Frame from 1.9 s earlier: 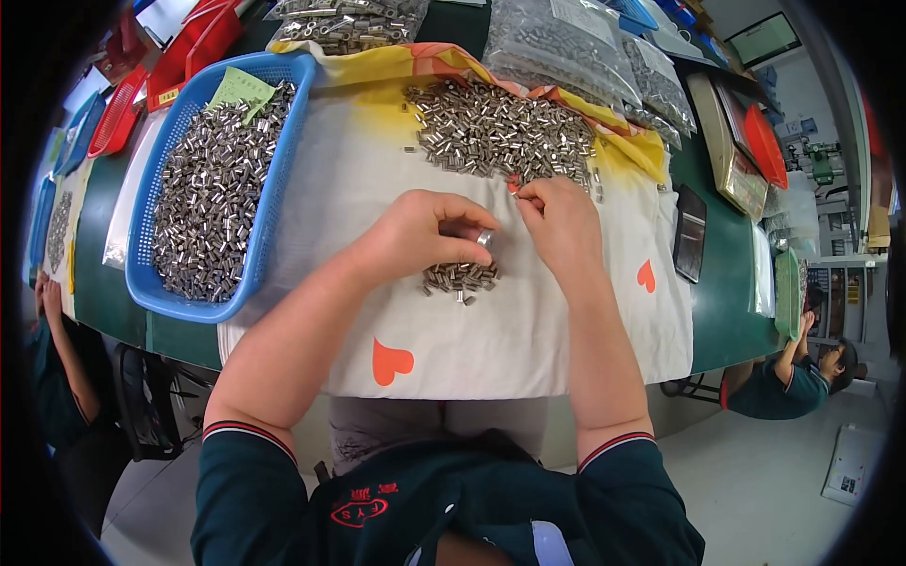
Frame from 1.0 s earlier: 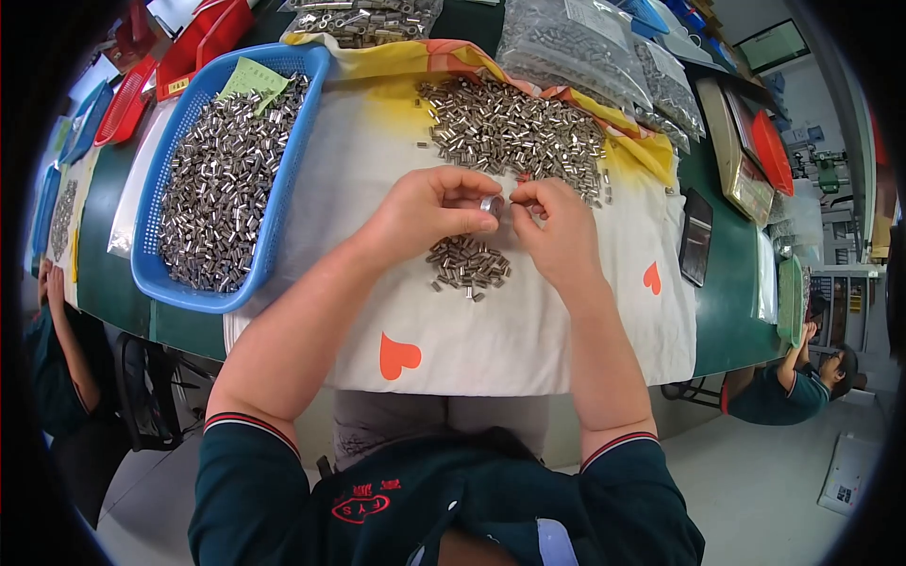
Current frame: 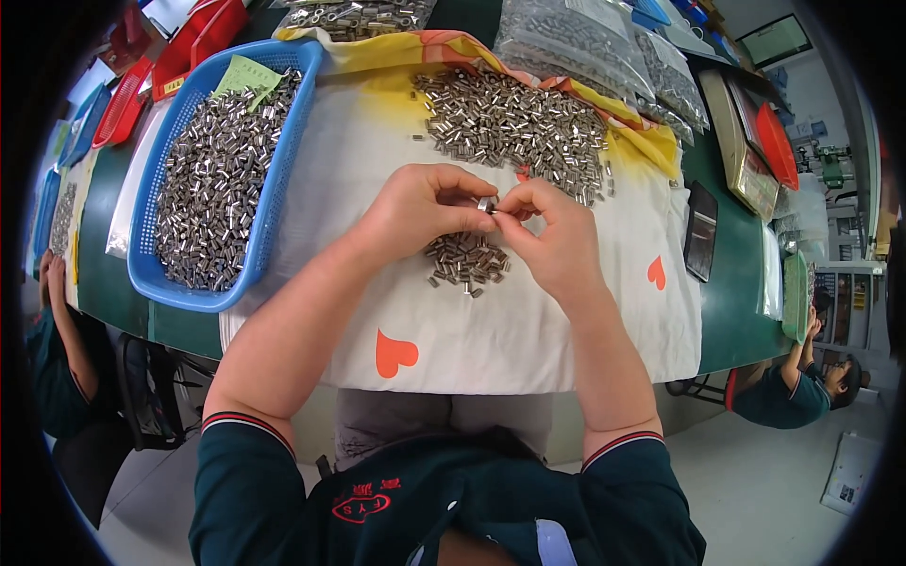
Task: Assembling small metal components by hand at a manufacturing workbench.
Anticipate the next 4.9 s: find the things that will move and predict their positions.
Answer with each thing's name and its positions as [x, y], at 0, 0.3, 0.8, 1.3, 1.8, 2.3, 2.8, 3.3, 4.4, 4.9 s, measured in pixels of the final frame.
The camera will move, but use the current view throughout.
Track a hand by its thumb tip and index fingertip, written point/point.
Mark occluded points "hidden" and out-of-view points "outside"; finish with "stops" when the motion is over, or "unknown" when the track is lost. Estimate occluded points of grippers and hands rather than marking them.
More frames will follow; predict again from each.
silver metal ring gauge: [487, 205] [489, 203] [487, 206] [486, 201] [489, 202] [485, 200] [493, 238] [484, 210] [486, 200] [492, 222]
left hand: [486, 220]/[487, 194] [487, 219]/[490, 194] [489, 225]/[492, 200] [491, 216]/[494, 192] [489, 217]/[495, 191] [485, 212]/[490, 188] [490, 255]/[498, 227] [485, 222]/[493, 201] [487, 213]/[491, 187] [487, 240]/[496, 211]
right hand: [505, 217]/[510, 210] [507, 216]/[510, 210] [535, 177]/[534, 172] [530, 197]/[532, 193] [513, 204]/[512, 198] [506, 210]/[509, 198] [531, 180]/[534, 173] [524, 203]/[515, 199] [505, 211]/[505, 203] [532, 195]/[534, 188]

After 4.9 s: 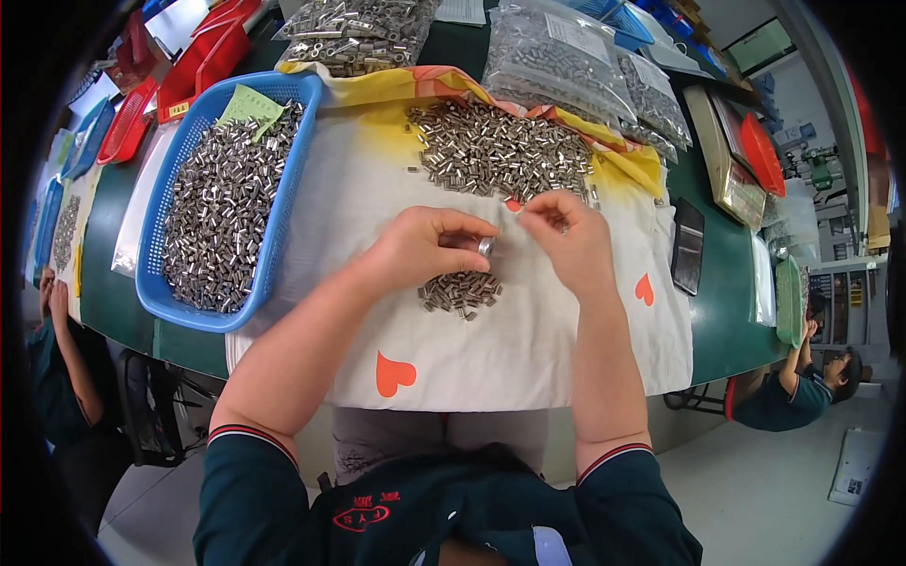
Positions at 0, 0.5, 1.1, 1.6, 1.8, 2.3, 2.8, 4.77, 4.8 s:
right hand: [523, 221]/[525, 214] [518, 217]/[518, 214] [504, 243]/[503, 236] unknown

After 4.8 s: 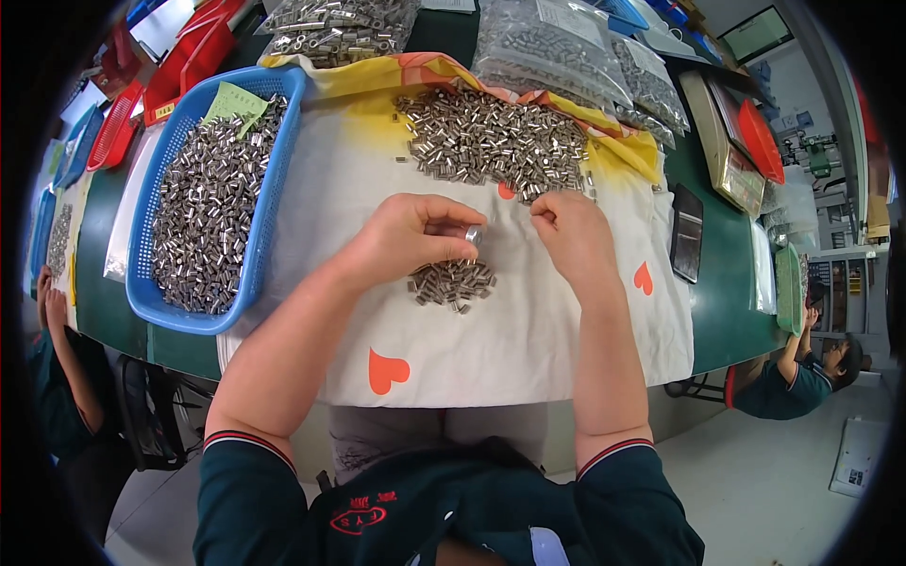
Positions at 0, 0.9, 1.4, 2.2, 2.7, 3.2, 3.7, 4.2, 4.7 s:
silver metal ring gauge: [473, 233] [474, 224] [479, 250] [489, 275] [480, 274] [459, 259] [448, 254] [459, 215] [466, 221]
left hand: [470, 250]/[478, 226] [467, 239]/[474, 212] [476, 269]/[482, 239] [484, 294]/[495, 265] [473, 289]/[485, 261] [460, 277]/[463, 245] [443, 267]/[449, 239] [453, 227]/[460, 197] [463, 236]/[468, 209]
right hand: [544, 218]/[540, 213] [490, 236]/[490, 226] [560, 218]/[569, 181] [540, 182]/[538, 176] [520, 217]/[522, 212] [469, 214]/[469, 209] [465, 241]/[464, 234] [486, 216]/[484, 205] [479, 229]/[480, 220]

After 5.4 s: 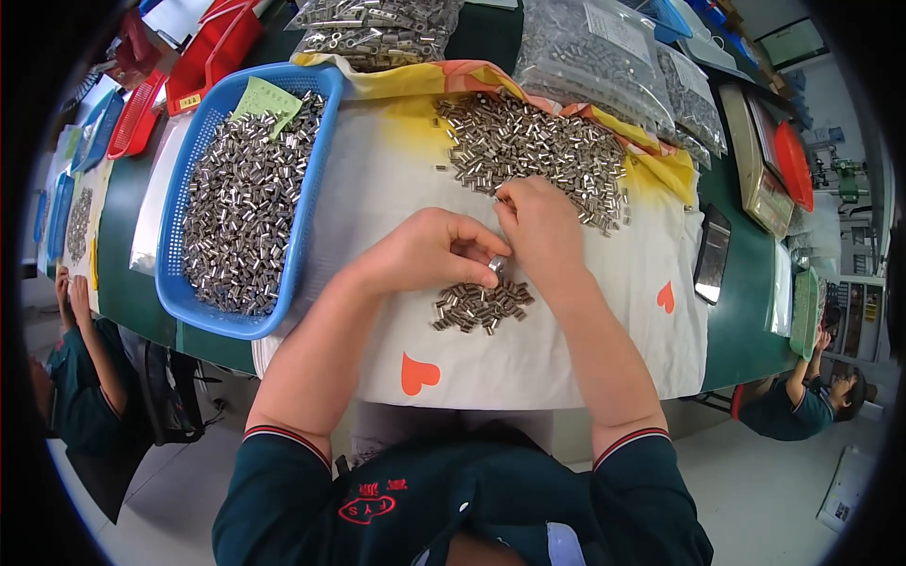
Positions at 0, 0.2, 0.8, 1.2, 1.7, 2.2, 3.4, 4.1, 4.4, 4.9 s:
silver metal ring gauge: [497, 265] [495, 256] [494, 235] [493, 243] [497, 240] [496, 234] [500, 234] [497, 238] [501, 254] [498, 229]
left hand: [488, 283]/[497, 255] [489, 273]/[498, 247] [488, 248]/[498, 222] [490, 256]/[494, 231] [493, 256]/[500, 231] [487, 248]/[496, 222] [495, 248]/[502, 224] [496, 252]/[501, 227] [499, 272]/[507, 244] [493, 241]/[499, 215]
right hand: [503, 209]/[505, 200] [506, 217]/[508, 212] [511, 247]/[510, 238] [511, 254]/[513, 244] [518, 211]/[519, 205] [511, 247]/[512, 237] [515, 246]/[514, 237] [518, 248]/[520, 237] [521, 200]/[527, 197] [517, 240]/[516, 230]

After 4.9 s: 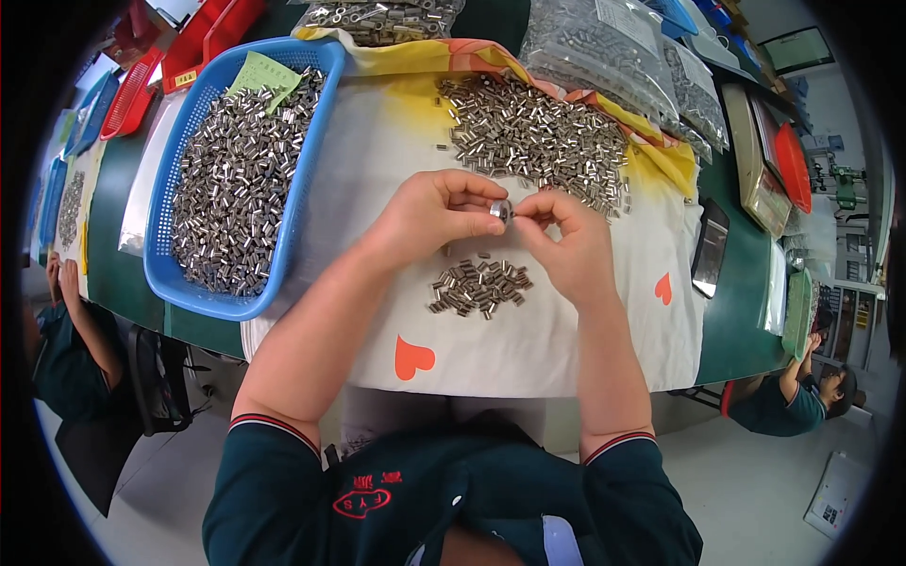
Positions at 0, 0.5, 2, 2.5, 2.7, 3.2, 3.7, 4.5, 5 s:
silver metal ring gauge: [501, 211] [502, 219] [504, 227] [501, 214] [503, 211] [504, 218] [507, 238] [506, 225] [506, 223]
left hand: [496, 223]/[503, 198] [497, 235]/[504, 209] [499, 241]/[506, 215] [500, 226]/[505, 203] [501, 222]/[505, 199] [501, 233]/[505, 210] [503, 253]/[509, 228] [503, 237]/[508, 216] [503, 240]/[511, 217]
right hand: [521, 223]/[520, 213] [522, 233]/[524, 225] [518, 236]/[520, 226] [528, 202]/[534, 197] [523, 224]/[523, 212] [522, 233]/[522, 226] [510, 179]/[517, 170] [518, 235]/[529, 228] [534, 197]/[537, 192]

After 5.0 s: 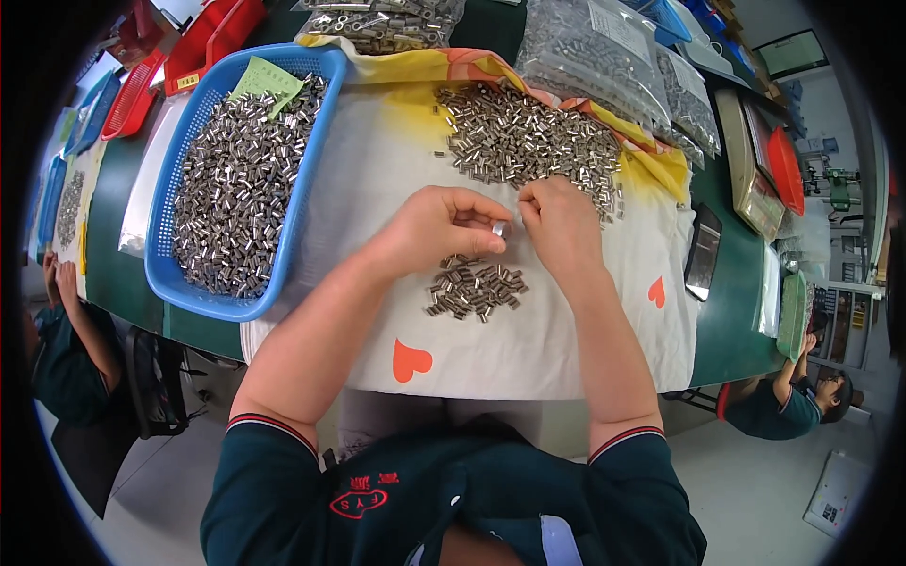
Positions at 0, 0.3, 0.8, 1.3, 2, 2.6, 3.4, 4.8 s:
right hand: [527, 203]/[530, 199] [520, 234]/[519, 225] [516, 247]/[518, 237] [519, 212]/[524, 211] [514, 239]/[515, 229] [527, 218]/[530, 211] [511, 243]/[513, 233] [517, 242]/[518, 232]

